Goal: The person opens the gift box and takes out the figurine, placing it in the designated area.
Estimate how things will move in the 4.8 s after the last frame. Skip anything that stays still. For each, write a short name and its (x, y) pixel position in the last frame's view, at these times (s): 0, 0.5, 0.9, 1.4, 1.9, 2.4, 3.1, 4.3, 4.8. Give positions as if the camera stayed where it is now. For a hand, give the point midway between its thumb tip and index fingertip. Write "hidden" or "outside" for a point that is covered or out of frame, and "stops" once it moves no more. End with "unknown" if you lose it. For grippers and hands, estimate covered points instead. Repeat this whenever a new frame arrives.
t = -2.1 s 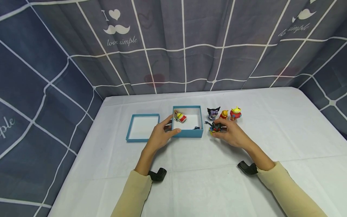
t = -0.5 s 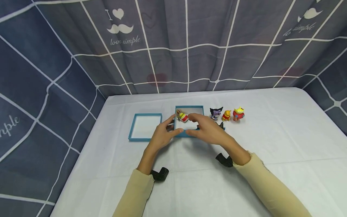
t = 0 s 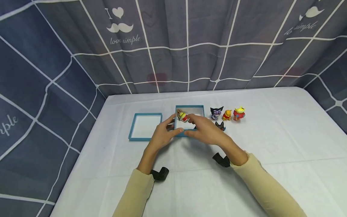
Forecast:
right hand: (183, 126) (183, 119) stops

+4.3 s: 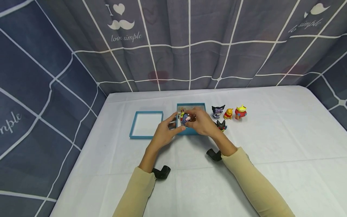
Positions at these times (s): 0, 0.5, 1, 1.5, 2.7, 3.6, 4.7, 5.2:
blue-gray donkey figurine: (186, 118) (187, 117) (187, 117) (188, 116) (190, 116) (195, 114) (217, 118) (227, 120)
right hand: (184, 118) (184, 118) (183, 118) (184, 116) (184, 116) (191, 113) (212, 119) (223, 121)

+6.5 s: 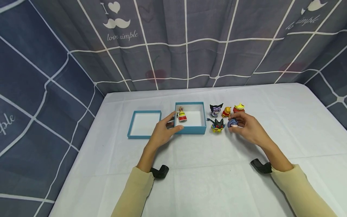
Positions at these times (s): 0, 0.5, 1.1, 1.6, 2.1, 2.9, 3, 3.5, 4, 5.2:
right hand: (230, 124) (227, 126) (227, 128) (226, 130) (227, 127) (226, 128) (226, 128) (226, 127) (227, 125) (206, 121)

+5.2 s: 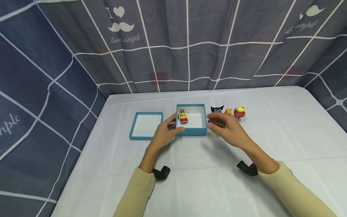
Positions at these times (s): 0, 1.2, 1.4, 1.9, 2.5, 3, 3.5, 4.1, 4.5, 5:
right hand: (207, 122) (182, 113) (181, 111) (179, 113) (180, 116) (179, 117) (178, 119) (177, 120) (178, 121) (176, 118)

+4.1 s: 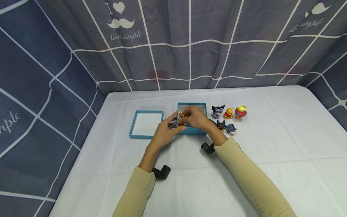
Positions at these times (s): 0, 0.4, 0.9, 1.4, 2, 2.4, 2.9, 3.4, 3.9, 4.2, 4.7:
yellow and red rabbit figurine: (181, 119) (181, 119) (182, 116) (183, 113) (183, 111) (184, 110) (185, 109) (194, 111) (210, 116) (216, 119) (230, 118)
right hand: (178, 119) (179, 120) (177, 117) (178, 113) (179, 110) (180, 108) (181, 108) (192, 110) (208, 116) (216, 118) (231, 118)

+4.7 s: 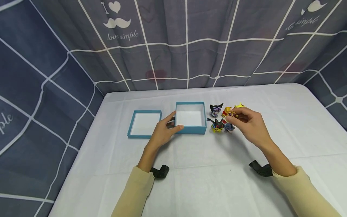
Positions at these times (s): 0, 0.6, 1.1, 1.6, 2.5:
yellow and red rabbit figurine: (228, 117) (238, 119) (242, 121) (241, 124) (240, 126)
right hand: (229, 116) (238, 118) (243, 119) (240, 122) (239, 125)

